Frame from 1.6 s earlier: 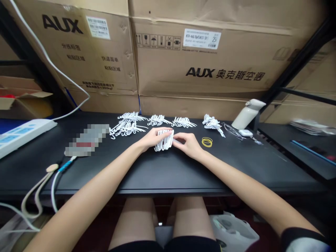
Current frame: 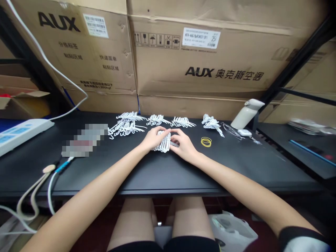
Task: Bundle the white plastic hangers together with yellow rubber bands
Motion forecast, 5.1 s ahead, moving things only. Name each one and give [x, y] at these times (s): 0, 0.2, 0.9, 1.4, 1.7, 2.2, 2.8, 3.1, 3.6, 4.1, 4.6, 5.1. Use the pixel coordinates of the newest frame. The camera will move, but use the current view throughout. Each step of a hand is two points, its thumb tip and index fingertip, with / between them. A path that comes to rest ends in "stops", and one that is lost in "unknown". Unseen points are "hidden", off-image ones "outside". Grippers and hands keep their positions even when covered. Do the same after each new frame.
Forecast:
yellow rubber band: hidden hidden hidden hidden hidden hidden hidden hidden [207, 140] [206, 129] [188, 128] hidden
left hand: [171, 131]/[168, 133] [173, 137]/[169, 133] [173, 133]/[171, 129] [173, 133]/[173, 132] [173, 133]/[171, 131] [173, 139]/[173, 133] [173, 134]/[172, 129] [172, 132]/[172, 132] [171, 131]/[170, 131] stops
right hand: [168, 145]/[169, 145] [171, 144]/[167, 142] [171, 141]/[173, 136] [170, 143]/[170, 143] [171, 141]/[171, 138] [171, 141]/[173, 141] [172, 140]/[172, 139] [176, 132]/[175, 133] [209, 139]/[210, 138] [209, 129]/[210, 130] [188, 122]/[185, 120] [174, 142]/[176, 133]

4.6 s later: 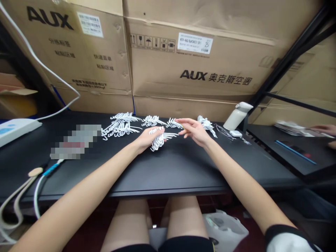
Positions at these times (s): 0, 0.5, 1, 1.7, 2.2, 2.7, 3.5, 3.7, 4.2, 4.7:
yellow rubber band: [183, 129] hidden hidden [163, 136] [162, 137] [163, 138] [171, 136] [171, 134] [167, 139] [166, 137]
left hand: [166, 131]/[167, 131] [167, 130]/[168, 130] [167, 129]/[166, 127] [159, 123]/[159, 125] [157, 124]/[160, 126] [161, 125]/[165, 127] [163, 127]/[165, 128] [170, 133]/[170, 133] [168, 133]/[172, 131] [166, 131]/[168, 130]
right hand: [183, 123]/[180, 121] [169, 143]/[171, 135] [165, 139]/[168, 135] [164, 142]/[163, 139] [164, 145]/[161, 146] [166, 143]/[166, 143] [179, 131]/[177, 133] [177, 128]/[179, 131] [173, 132]/[174, 137] [174, 132]/[174, 137]

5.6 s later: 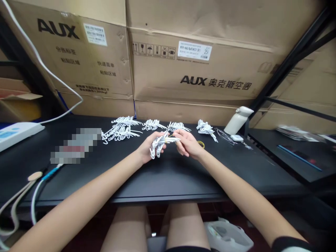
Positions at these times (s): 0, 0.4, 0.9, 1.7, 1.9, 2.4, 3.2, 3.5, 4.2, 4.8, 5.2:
bundle of white plastic hangers: [161, 143] [161, 144] [161, 146] [164, 150] [165, 151] [165, 148] [170, 149] [170, 148] [169, 140] [167, 140] [167, 143]
yellow rubber band: [167, 139] [169, 139] [173, 138] [174, 143] [175, 144] [174, 143] hidden hidden hidden hidden hidden
left hand: [164, 133]/[169, 135] [165, 135]/[168, 136] [169, 137]/[168, 137] [172, 146]/[172, 144] [173, 147]/[172, 143] [174, 148]/[171, 142] [174, 159]/[174, 145] [175, 161]/[174, 145] [174, 146]/[172, 142] [169, 136]/[172, 138] [169, 135]/[170, 135]
right hand: [174, 134]/[174, 137] [176, 131]/[181, 136] [176, 131]/[178, 135] [176, 132]/[181, 135] [180, 131]/[182, 129] [174, 137]/[177, 137] [164, 154]/[162, 148] [167, 152]/[163, 149] [180, 132]/[182, 134] [174, 143]/[177, 138] [172, 145]/[175, 140]

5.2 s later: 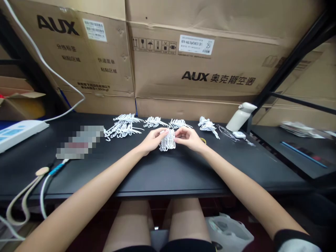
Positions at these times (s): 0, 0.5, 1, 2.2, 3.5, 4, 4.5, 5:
left hand: [170, 132]/[172, 132] [170, 132]/[168, 130] [162, 125]/[165, 129] [172, 139]/[173, 131] [171, 136]/[171, 135] [168, 132]/[166, 131] [164, 130]/[161, 127] [164, 130]/[160, 128]

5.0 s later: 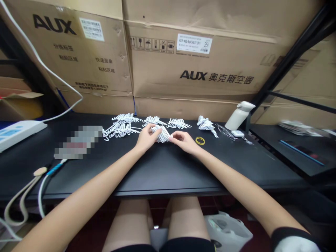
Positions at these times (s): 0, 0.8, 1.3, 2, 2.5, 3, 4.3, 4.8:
bundle of white plastic hangers: [162, 134] [192, 127] [208, 123] [213, 133] [216, 139] stops
loose pile of white plastic hangers: [120, 129] [120, 129] [120, 129] [120, 129] [120, 129] [120, 129] [120, 129] [129, 134]
left hand: [163, 129]/[159, 128] [166, 129]/[166, 131] [168, 131]/[167, 134] [168, 131]/[168, 134] [168, 132]/[167, 135] [158, 132]/[158, 134] [117, 120]/[118, 118] unknown

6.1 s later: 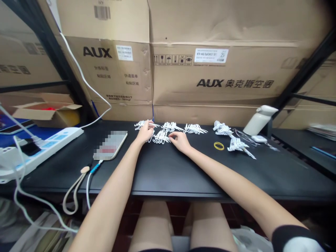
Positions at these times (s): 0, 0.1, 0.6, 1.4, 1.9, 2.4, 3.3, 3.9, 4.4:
single white plastic hanger: hidden hidden hidden [173, 132] [170, 127] [166, 127] [167, 128] [172, 131] [172, 130]
single white plastic hanger: hidden hidden hidden hidden hidden [174, 138] [184, 131] [179, 130] [180, 128]
left hand: [152, 130]/[154, 123] [154, 130]/[155, 124] [156, 127]/[155, 126] [177, 131]/[176, 131] [172, 124]/[170, 128] [171, 125]/[170, 130] [173, 127]/[171, 131] [177, 131]/[175, 136] [176, 130]/[175, 135]
right hand: [170, 138]/[168, 139] [171, 138]/[168, 138] [176, 139]/[173, 139] [176, 134]/[176, 134] [178, 131]/[179, 134] [177, 139]/[176, 141] [189, 138]/[192, 138] [183, 137]/[186, 137] [183, 134]/[186, 134]

